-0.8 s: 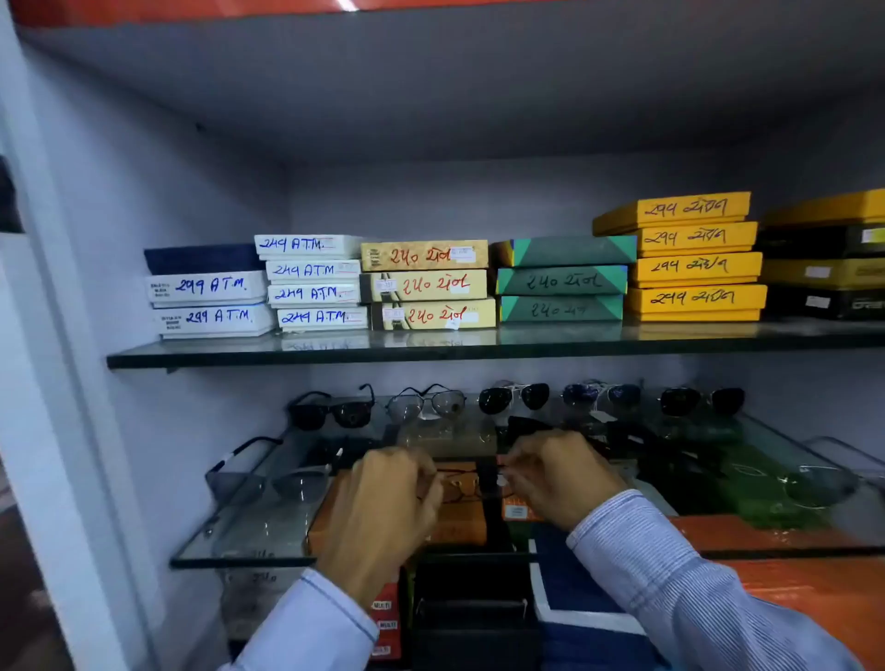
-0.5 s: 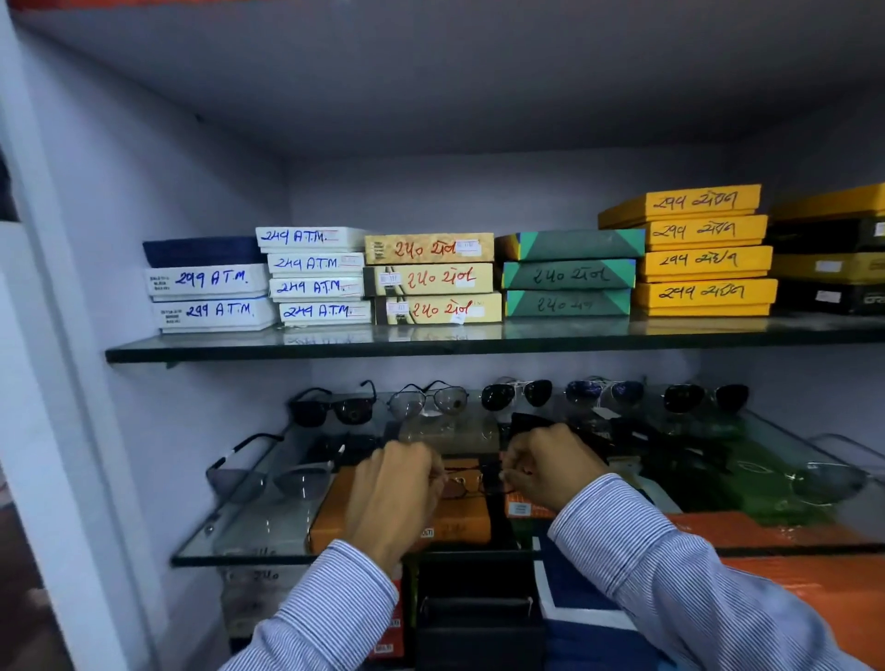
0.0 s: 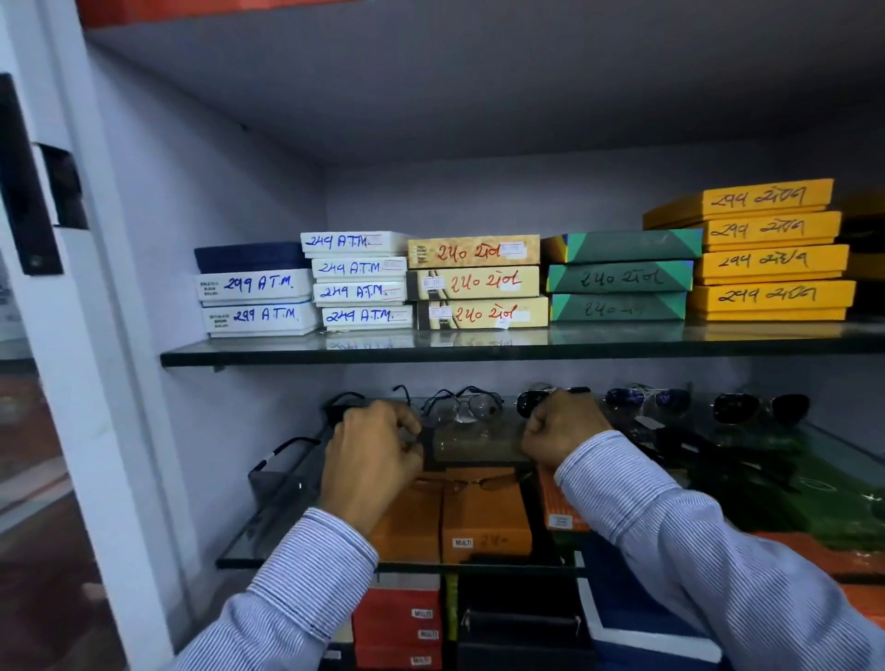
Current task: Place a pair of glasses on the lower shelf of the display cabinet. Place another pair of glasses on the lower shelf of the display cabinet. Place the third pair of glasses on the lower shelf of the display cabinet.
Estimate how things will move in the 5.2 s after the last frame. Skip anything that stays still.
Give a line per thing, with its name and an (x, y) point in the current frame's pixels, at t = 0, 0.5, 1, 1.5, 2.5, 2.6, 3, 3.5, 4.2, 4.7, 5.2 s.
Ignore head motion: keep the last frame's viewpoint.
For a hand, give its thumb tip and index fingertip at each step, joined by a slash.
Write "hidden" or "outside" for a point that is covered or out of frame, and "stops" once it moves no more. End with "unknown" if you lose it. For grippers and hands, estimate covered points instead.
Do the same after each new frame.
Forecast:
brown-tinted dark-frame sunglasses: (586, 437) (586, 437) (586, 437) (591, 447) (655, 453) (663, 461) (655, 479) (675, 477) stops
black sunglasses with gray lenses: (733, 461) (733, 461) (733, 461) hidden hidden hidden hidden hidden (767, 421) (827, 434) (813, 427)
left hand: (416, 449)/(421, 436) (405, 451)/(404, 441) (438, 424)/(433, 421) (564, 424)/(545, 408) (598, 447)/(592, 448) (592, 435)/(584, 439) (555, 448)/(553, 441) (588, 435)/(559, 431) (705, 401)/(683, 411) (729, 428)/(726, 427) (699, 423)/(702, 423)
right hand: (528, 432)/(532, 445) (518, 458)/(529, 462) (578, 425)/(588, 429) (626, 471)/(618, 455) (650, 455)/(649, 433) (653, 446)/(662, 442) (660, 446)/(660, 445) (700, 419)/(693, 418) (754, 447)/(733, 427) (809, 442)/(800, 404) (826, 426)/(827, 420)

